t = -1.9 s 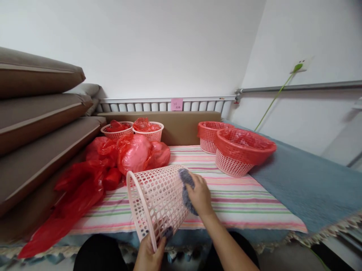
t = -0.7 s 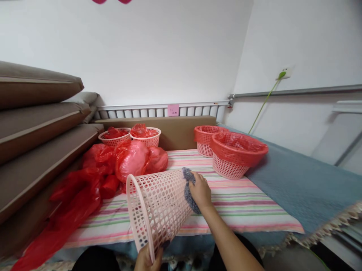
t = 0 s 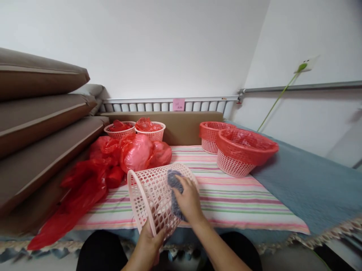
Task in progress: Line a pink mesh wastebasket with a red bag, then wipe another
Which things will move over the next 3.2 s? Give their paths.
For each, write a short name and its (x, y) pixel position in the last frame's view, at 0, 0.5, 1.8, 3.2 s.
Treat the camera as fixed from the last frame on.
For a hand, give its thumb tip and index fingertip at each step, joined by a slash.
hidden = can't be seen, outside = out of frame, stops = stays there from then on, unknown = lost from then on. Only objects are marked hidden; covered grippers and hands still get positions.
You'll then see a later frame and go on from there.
blue-gray cleaning cloth: (176, 190) (177, 189) (193, 186) (197, 187)
left hand: (171, 223)/(165, 201) (169, 229)/(164, 206) (171, 238)/(174, 222) (171, 228)/(169, 209)
right hand: (178, 187)/(176, 175) (182, 188)/(176, 174) (197, 178)/(196, 166) (197, 179)/(196, 168)

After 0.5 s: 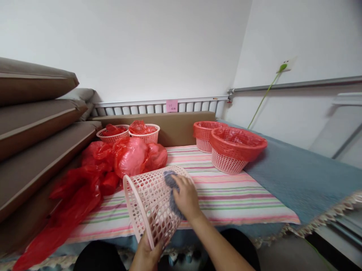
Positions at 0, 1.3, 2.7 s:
blue-gray cleaning cloth: (173, 191) (189, 187) (193, 188)
left hand: (166, 234)/(160, 210) (169, 242)/(171, 225) (168, 233)/(165, 213)
right hand: (178, 190)/(171, 176) (192, 178)/(191, 167) (193, 179)/(191, 169)

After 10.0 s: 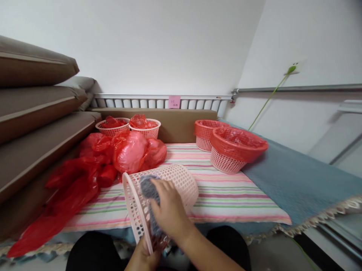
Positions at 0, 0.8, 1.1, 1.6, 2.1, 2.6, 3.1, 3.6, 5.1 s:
blue-gray cleaning cloth: (151, 200) (188, 184) (184, 184) (145, 203) (188, 187) (154, 197) (187, 184) (187, 188) (149, 201)
left hand: (163, 241)/(166, 226) (164, 241)/(166, 219) (163, 240)/(166, 219) (164, 241)/(169, 236) (166, 233)/(163, 208) (164, 223)/(155, 199) (165, 237)/(163, 212) (162, 219)/(153, 194) (169, 235)/(167, 221)
right hand: (156, 196)/(153, 179) (191, 176)/(189, 166) (187, 176)/(185, 167) (149, 204)/(142, 186) (192, 178)/(189, 167) (161, 194)/(155, 179) (188, 179)/(183, 167) (188, 181)/(184, 169) (153, 201)/(145, 183)

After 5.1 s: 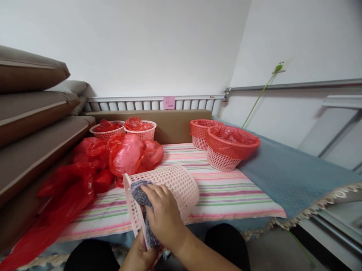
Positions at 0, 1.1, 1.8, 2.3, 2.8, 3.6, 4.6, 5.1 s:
blue-gray cleaning cloth: (144, 204) (142, 201) (191, 188) (180, 190) (147, 200) (191, 185) (176, 191) (197, 188)
left hand: (165, 238)/(163, 223) (159, 223)/(148, 194) (165, 226)/(157, 199) (164, 224)/(156, 199) (166, 225)/(159, 202) (165, 216)/(152, 192) (168, 227)/(160, 201) (170, 228)/(161, 200)
right hand: (148, 204)/(139, 186) (148, 200)/(141, 184) (191, 179)/(186, 168) (182, 182)/(179, 170) (151, 200)/(143, 184) (194, 176)/(191, 166) (181, 183)/(175, 170) (199, 177)/(197, 168)

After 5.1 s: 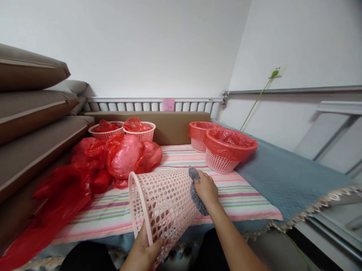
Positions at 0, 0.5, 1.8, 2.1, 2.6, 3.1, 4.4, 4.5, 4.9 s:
pink mesh wastebasket: (165, 208) (164, 210) (165, 209) (165, 211) (165, 210) (165, 208) (165, 212) (160, 207) (151, 202)
blue-gray cleaning cloth: (196, 190) (197, 193) (197, 191) (197, 191) (194, 191) (146, 204) (195, 192) (194, 191) (184, 190)
left hand: (169, 230)/(160, 202) (164, 218)/(156, 195) (167, 232)/(160, 204) (165, 234)/(159, 207) (164, 234)/(160, 208) (164, 234)/(161, 216) (160, 213)/(154, 189) (160, 213)/(152, 187) (152, 218)/(147, 195)
right hand: (198, 179)/(196, 170) (199, 181)/(197, 172) (200, 178)/(197, 169) (199, 179)/(196, 170) (196, 180)/(193, 171) (148, 204)/(141, 188) (197, 179)/(194, 170) (196, 177)/(193, 168) (184, 179)/(183, 169)

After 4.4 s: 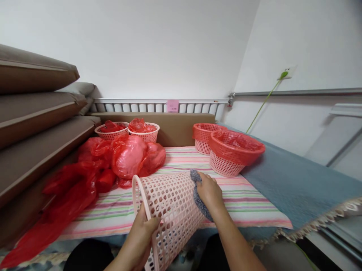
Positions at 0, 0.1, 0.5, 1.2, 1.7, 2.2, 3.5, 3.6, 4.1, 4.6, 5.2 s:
pink mesh wastebasket: (169, 213) (164, 209) (155, 203) (154, 204) (155, 202) (154, 203) (155, 201) (156, 200) (155, 201) (155, 199) (155, 202)
blue-gray cleaning cloth: (199, 195) (198, 194) (187, 192) (175, 191) (188, 191) (188, 191) (149, 202) (152, 199) (192, 192) (156, 196) (184, 188)
left hand: (164, 214)/(157, 190) (164, 215)/(155, 188) (156, 219)/(150, 196) (159, 220)/(153, 199) (164, 221)/(157, 199) (163, 224)/(161, 203) (159, 226)/(157, 205) (159, 223)/(157, 203) (165, 223)/(160, 202) (164, 225)/(160, 203) (165, 230)/(165, 210)
right hand: (200, 182)/(198, 172) (199, 180)/(197, 171) (187, 181)/(187, 171) (178, 186)/(173, 174) (191, 180)/(190, 170) (190, 180)/(191, 171) (149, 210)/(140, 197) (152, 206)/(143, 195) (196, 182)/(190, 171) (160, 202)/(152, 187) (187, 179)/(181, 169)

